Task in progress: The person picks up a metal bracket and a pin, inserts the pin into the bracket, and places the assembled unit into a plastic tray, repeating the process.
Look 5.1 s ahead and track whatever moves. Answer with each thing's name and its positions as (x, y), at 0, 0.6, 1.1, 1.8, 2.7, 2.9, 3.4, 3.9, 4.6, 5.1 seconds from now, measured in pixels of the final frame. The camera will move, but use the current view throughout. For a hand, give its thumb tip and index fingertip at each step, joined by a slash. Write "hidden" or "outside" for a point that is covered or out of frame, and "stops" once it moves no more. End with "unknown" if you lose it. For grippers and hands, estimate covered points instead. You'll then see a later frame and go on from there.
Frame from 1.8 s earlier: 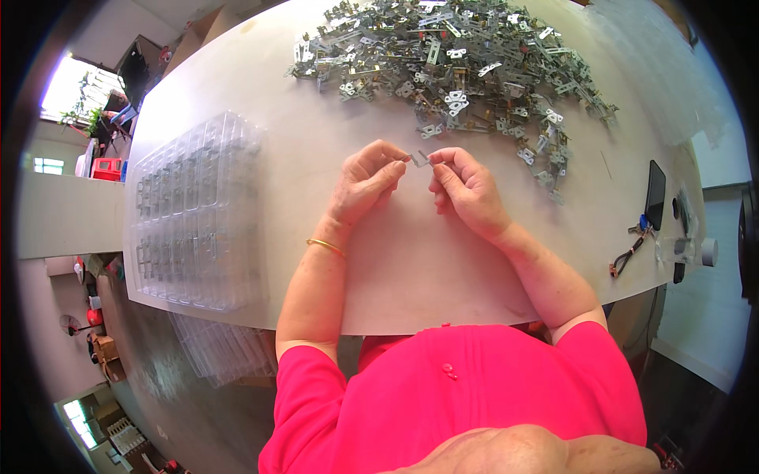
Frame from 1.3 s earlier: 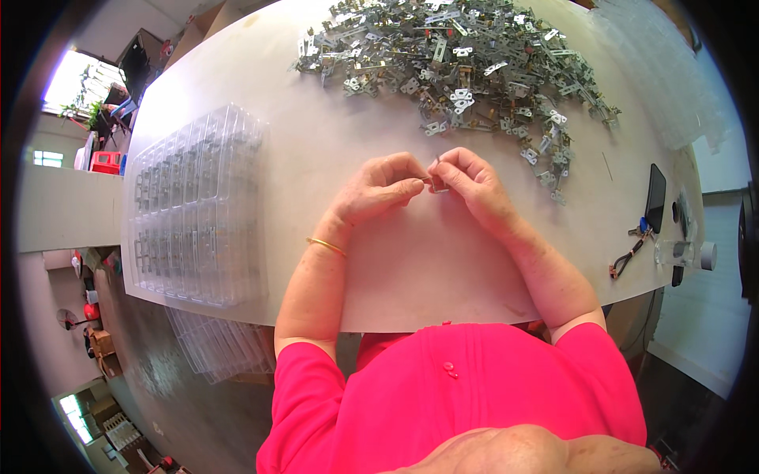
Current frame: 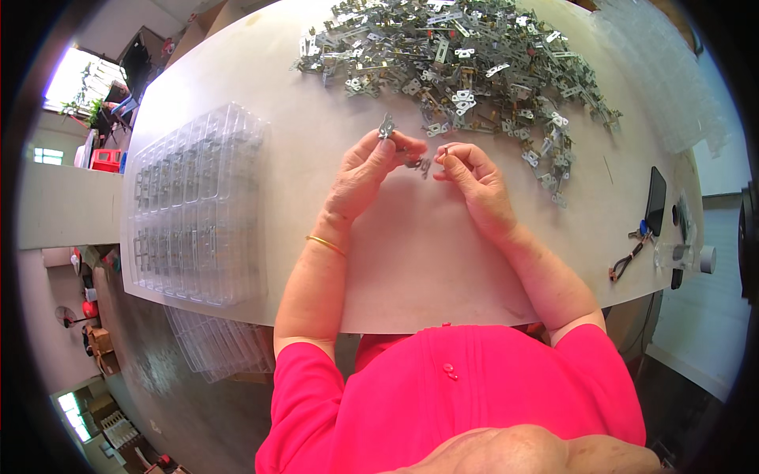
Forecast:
stamped silver metal bracket: (401, 147) (415, 155) (420, 163) (410, 149) (431, 173) (433, 183) (433, 163) (419, 146) (402, 137) (380, 128)
thin metal pin: (442, 154) (431, 156) (431, 158) (439, 151) (427, 158) (435, 161) (447, 149) (438, 150) (434, 153) (425, 160)
left hand: (391, 142)/(410, 138) (410, 151)/(413, 176) (419, 160)/(415, 178) (400, 144)/(405, 170) (426, 174)/(420, 185) (435, 189)/(424, 194) (425, 172)/(419, 169) (417, 164)/(418, 158) (404, 152)/(398, 145) (382, 141)/(373, 138)
right hand: (451, 154)/(443, 152) (443, 167)/(435, 166) (443, 167)/(440, 161) (446, 161)/(440, 162) (447, 164)/(435, 163) (441, 170)/(433, 164) (451, 158)/(445, 153) (447, 163)/(446, 154) (443, 168)/(442, 163) (436, 174)/(434, 169)

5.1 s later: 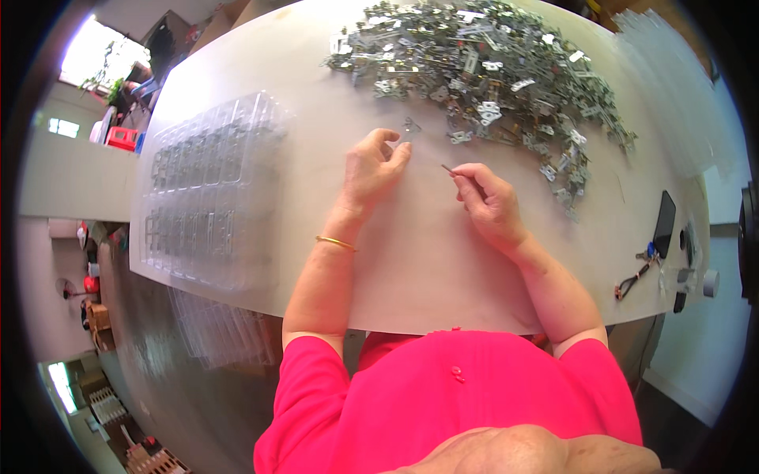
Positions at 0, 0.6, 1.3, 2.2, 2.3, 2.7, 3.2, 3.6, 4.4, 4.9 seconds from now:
stamped silver metal bracket: (404, 133) (410, 135) hidden (245, 121) (250, 122) hidden hidden hidden hidden hidden
thin metal pin: (447, 168) (459, 167) (452, 166) (442, 169) (440, 170) (435, 175) (432, 178) (432, 178) (433, 176) (449, 166)
left hand: (406, 146)/(397, 142) (409, 144)/(397, 148) (243, 125)/(236, 139) (240, 129)/(231, 137) (241, 126)/(231, 131) (405, 96)/(398, 98) (471, 73)/(454, 61) (464, 60)/(458, 54) (455, 51)/(449, 49) (434, 77)/(425, 80)

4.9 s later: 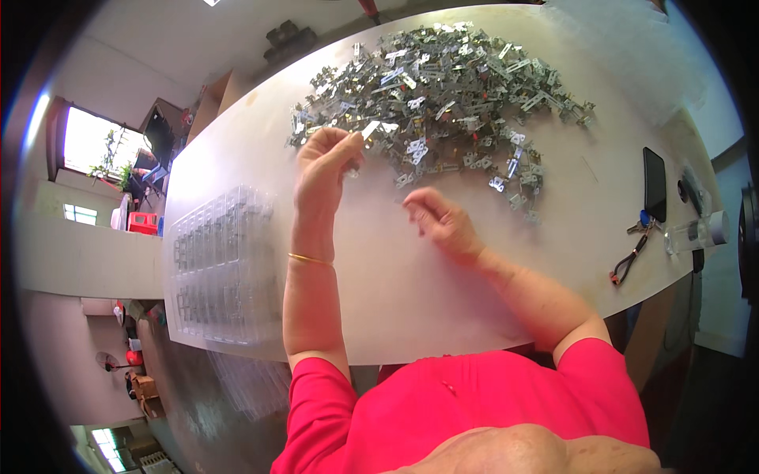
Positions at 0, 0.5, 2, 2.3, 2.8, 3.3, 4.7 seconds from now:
thin metal pin: (401, 205) (412, 191) (403, 200) (409, 204) (414, 189) (409, 197) (421, 187)
stamped silver metal bracket: (368, 135) (398, 207) (400, 207) (401, 209) (393, 200) stops
left hand: (357, 135)/(352, 140) (395, 206)/(388, 202) (395, 207)/(392, 209) (403, 211)/(398, 211) (385, 201)/(394, 207) (386, 202)/(390, 206) (373, 199)/(400, 196)
right hand: (409, 213)/(406, 210) (425, 187)/(417, 187) (413, 210)/(410, 200) (414, 211)/(413, 205) (420, 198)/(419, 196) (417, 206)/(415, 201) (425, 196)/(420, 195)

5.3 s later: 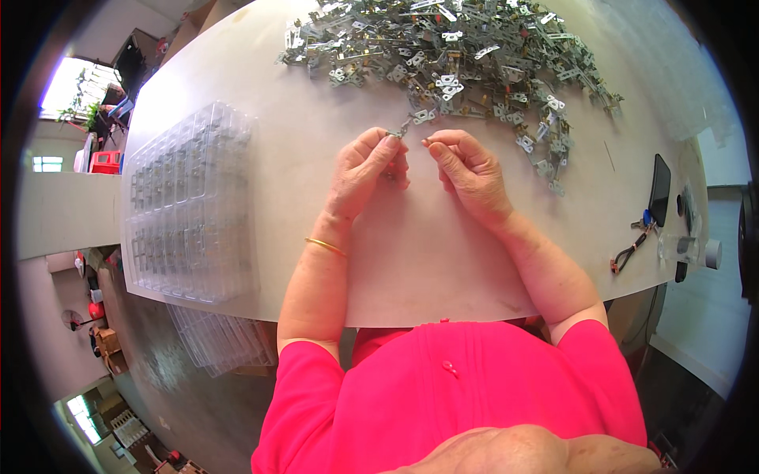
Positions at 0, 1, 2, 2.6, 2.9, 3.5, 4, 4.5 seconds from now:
thin metal pin: (425, 141) (425, 142) (420, 140) (435, 136) (436, 131) (423, 138) (416, 144) (419, 144)
stamped silver metal bracket: (397, 137) (418, 155) (421, 154) (423, 151) (414, 158) (412, 139) (407, 139) (373, 125)
left hand: (391, 137)/(402, 151) (421, 162)/(408, 161) (413, 154)/(412, 168) (422, 164)/(410, 162) (420, 162)/(413, 152) (415, 151)/(405, 143) (410, 152)/(402, 143) (377, 136)/(366, 138)

